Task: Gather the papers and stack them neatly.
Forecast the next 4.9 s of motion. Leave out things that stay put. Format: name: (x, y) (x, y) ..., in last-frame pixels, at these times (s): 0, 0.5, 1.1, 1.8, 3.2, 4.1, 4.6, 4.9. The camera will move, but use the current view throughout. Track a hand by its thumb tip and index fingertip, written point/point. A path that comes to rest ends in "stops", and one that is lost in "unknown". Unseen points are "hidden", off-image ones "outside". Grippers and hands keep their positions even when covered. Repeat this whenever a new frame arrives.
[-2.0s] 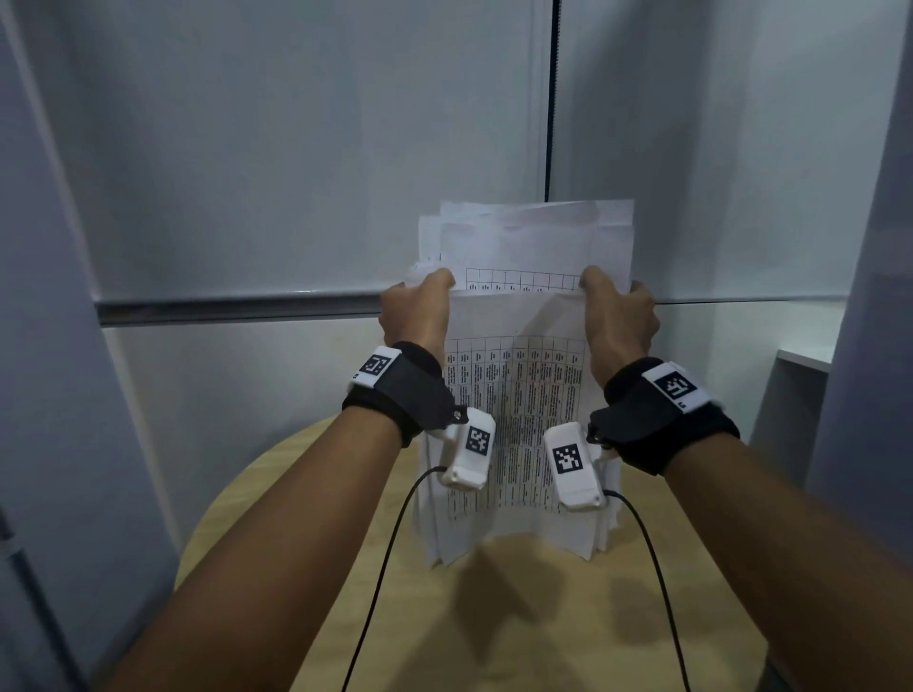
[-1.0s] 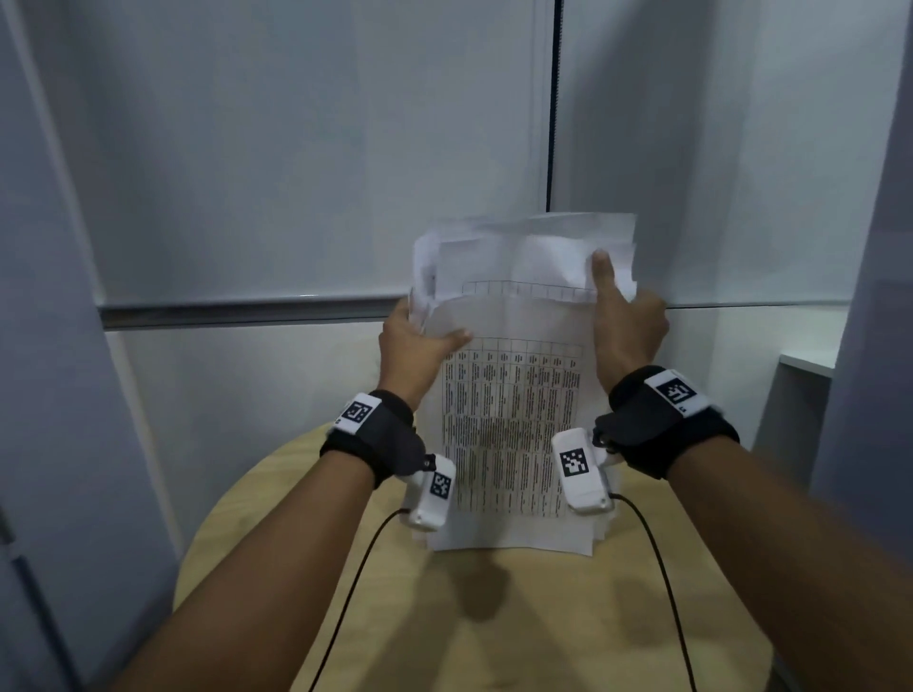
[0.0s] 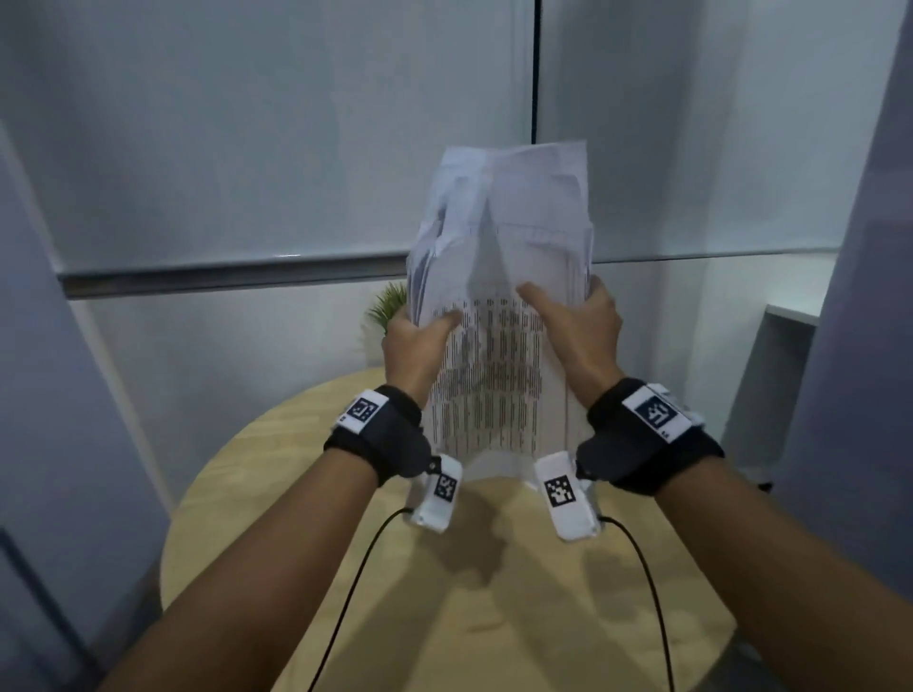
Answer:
stack of printed white papers: (499, 322) (493, 341) (500, 344) (501, 342) (501, 343) stops
left hand: (458, 311)/(445, 306) (459, 314)/(446, 305) (435, 260)/(429, 297) (442, 206)/(418, 257) (428, 189)/(422, 238) (427, 201)/(414, 245) (433, 217)/(422, 251) (429, 214)/(415, 254)
right hand: (519, 281)/(552, 280) (568, 145)/(576, 213) (540, 223)/(591, 228) (567, 225)/(568, 235) (544, 154)/(602, 206) (591, 216)/(615, 214) (581, 226)/(618, 233) (564, 207)/(608, 228)

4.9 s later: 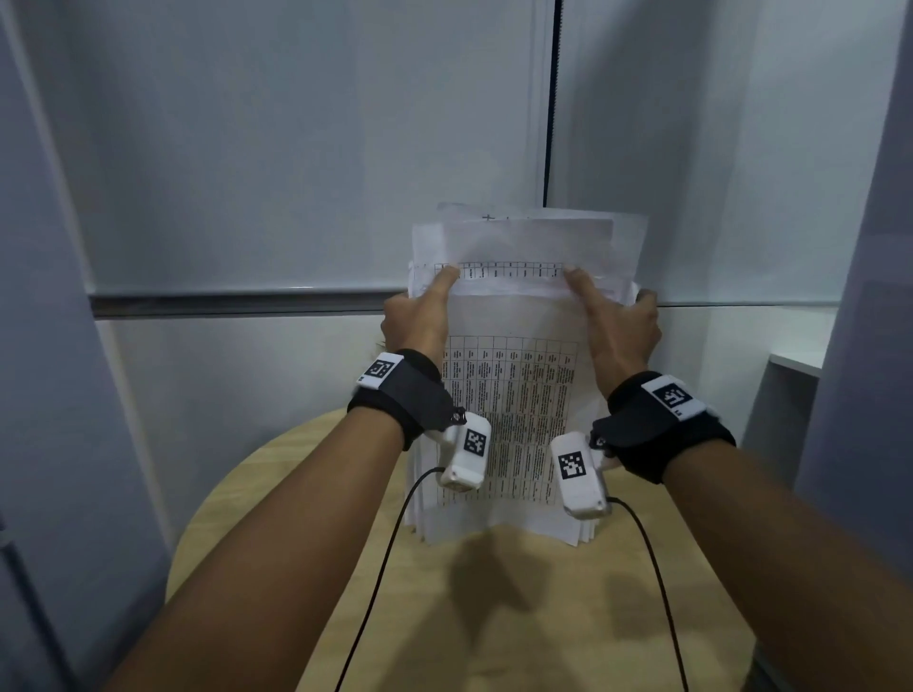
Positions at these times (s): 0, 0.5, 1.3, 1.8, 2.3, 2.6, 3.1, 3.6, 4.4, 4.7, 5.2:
left hand: (452, 261)/(436, 296) (465, 258)/(452, 304) (479, 297)/(445, 310) (440, 254)/(434, 284) (443, 249)/(446, 287) (449, 243)/(453, 299) (446, 245)/(434, 294) (449, 234)/(437, 294) (454, 277)/(436, 301) (450, 243)/(425, 290) (459, 255)/(446, 289)
right hand: (577, 262)/(617, 281) (535, 335)/(564, 322) (589, 263)/(591, 272) (590, 241)/(599, 288) (601, 237)/(605, 280) (569, 271)/(597, 280) (538, 276)/(600, 273) (560, 258)/(600, 274) (551, 251)/(610, 275) (539, 265)/(611, 275) (534, 268)/(612, 270)

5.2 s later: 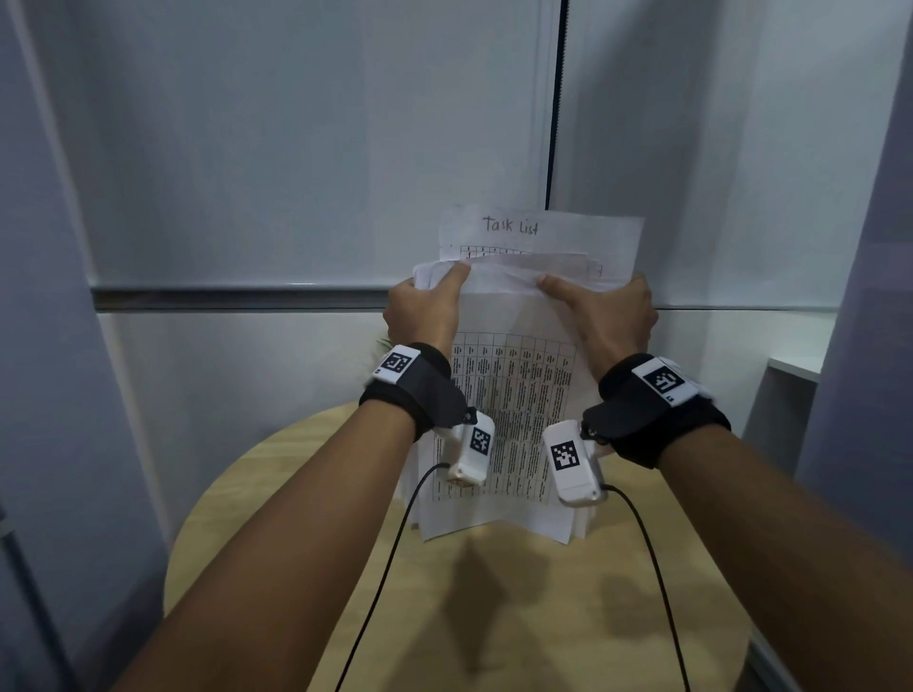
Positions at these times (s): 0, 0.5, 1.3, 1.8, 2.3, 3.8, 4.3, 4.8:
stack of printed white papers: (511, 398) (505, 397) (505, 364) (523, 401) (528, 406) stops
left hand: (466, 254)/(453, 287) (452, 262)/(445, 284) (475, 313)/(454, 323) (475, 302)/(462, 320) (464, 248)/(452, 293) (445, 269)/(448, 287) (491, 254)/(456, 287) (467, 273)/(454, 284)
right hand: (540, 268)/(616, 271) (539, 303)/(612, 273) (538, 304)/(561, 314) (565, 290)/(592, 294) (588, 266)/(605, 286) (596, 255)/(612, 279) (584, 263)/(600, 288) (608, 266)/(607, 295)

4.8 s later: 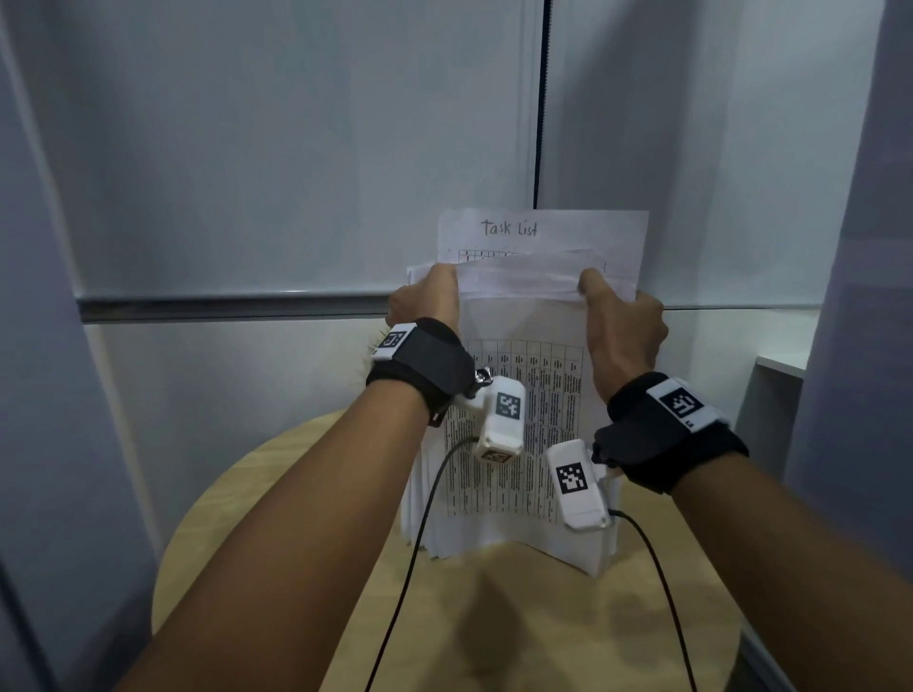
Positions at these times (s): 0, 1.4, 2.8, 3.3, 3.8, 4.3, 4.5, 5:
stack of printed white papers: (519, 410) (518, 407) (516, 416) (506, 395) (512, 408) (509, 413) stops
left hand: (454, 281)/(442, 291) (462, 260)/(450, 287) (477, 327)/(458, 332) (471, 350)/(453, 348) (476, 370)/(460, 364) (465, 364)/(450, 355) (462, 357)/(447, 346) (462, 338)/(451, 337)
right hand: (589, 271)/(590, 299) (591, 234)/(591, 283) (553, 367)/(568, 355) (542, 352)/(559, 347) (568, 249)/(587, 280) (587, 252)/(600, 278) (597, 269)/(606, 286) (595, 312)/(551, 320)

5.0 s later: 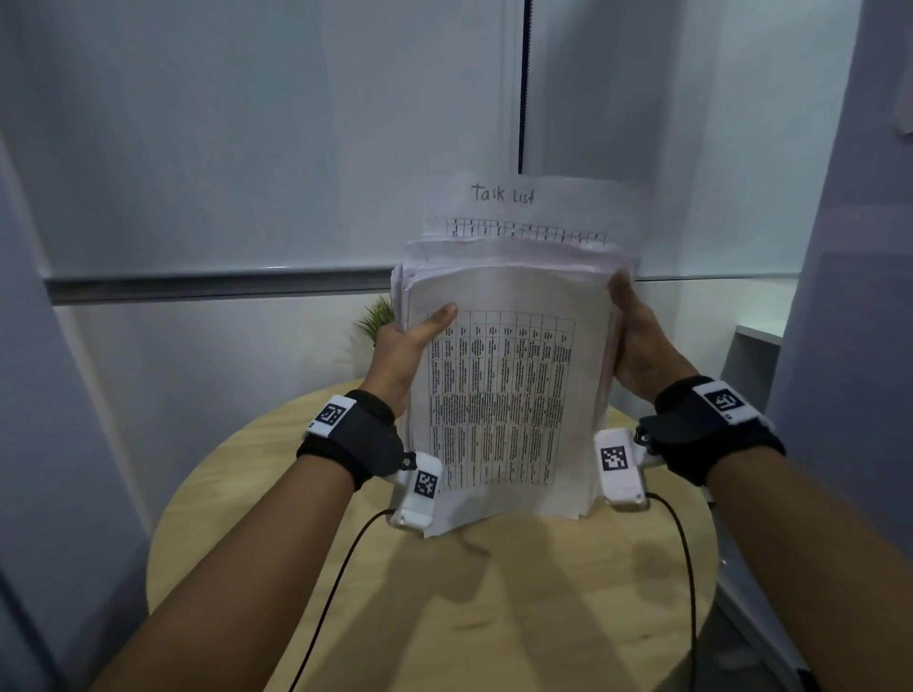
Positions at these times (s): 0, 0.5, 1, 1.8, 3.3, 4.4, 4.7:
stack of printed white papers: (504, 384) (504, 359) (506, 383) (507, 384) (510, 346) (535, 433) (530, 454)
left hand: (458, 306)/(446, 306) (456, 285)/(430, 287) (440, 218)/(434, 270) (436, 240)/(420, 276) (458, 316)/(442, 301) (400, 355)/(408, 327) (391, 421)/(390, 384)
right hand: (594, 273)/(547, 285) (546, 301)/(590, 279) (584, 225)/(581, 274) (576, 217)/(587, 274) (550, 345)/(570, 333) (542, 383)/(547, 354) (525, 409)/(524, 366)

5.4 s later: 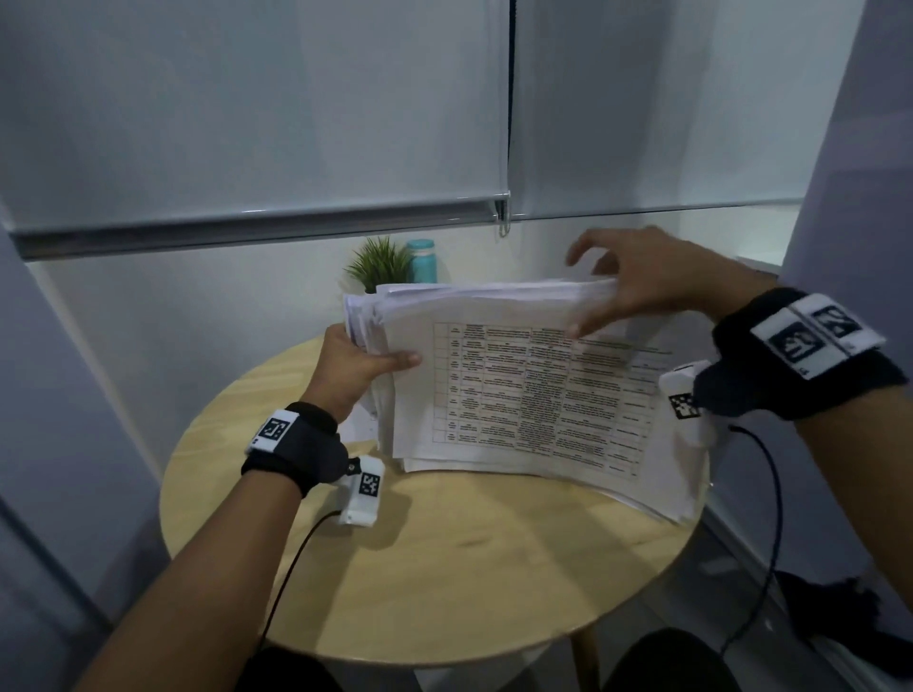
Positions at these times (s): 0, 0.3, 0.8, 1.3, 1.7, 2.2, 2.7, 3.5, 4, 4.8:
stack of printed white papers: (539, 392) (540, 388) (533, 396) (526, 384) (534, 389) (531, 389) (531, 390) (508, 368) (494, 397) (486, 286)
left hand: (415, 360)/(407, 330) (415, 357)/(407, 325) (361, 350)/(363, 344) (386, 344)/(392, 334) (421, 337)/(418, 318) (406, 327)/(402, 316) (400, 381)/(401, 353) (388, 347)/(390, 313) (373, 373)/(368, 334) (345, 170)/(329, 139)
right hand: (563, 336)/(562, 270) (675, 383)/(654, 347) (633, 377)/(625, 350) (613, 351)/(616, 334) (637, 364)/(624, 338) (624, 341)/(630, 328) (617, 337)/(628, 332) (616, 322)/(615, 309) (586, 354)/(587, 326) (530, 242)/(545, 231)

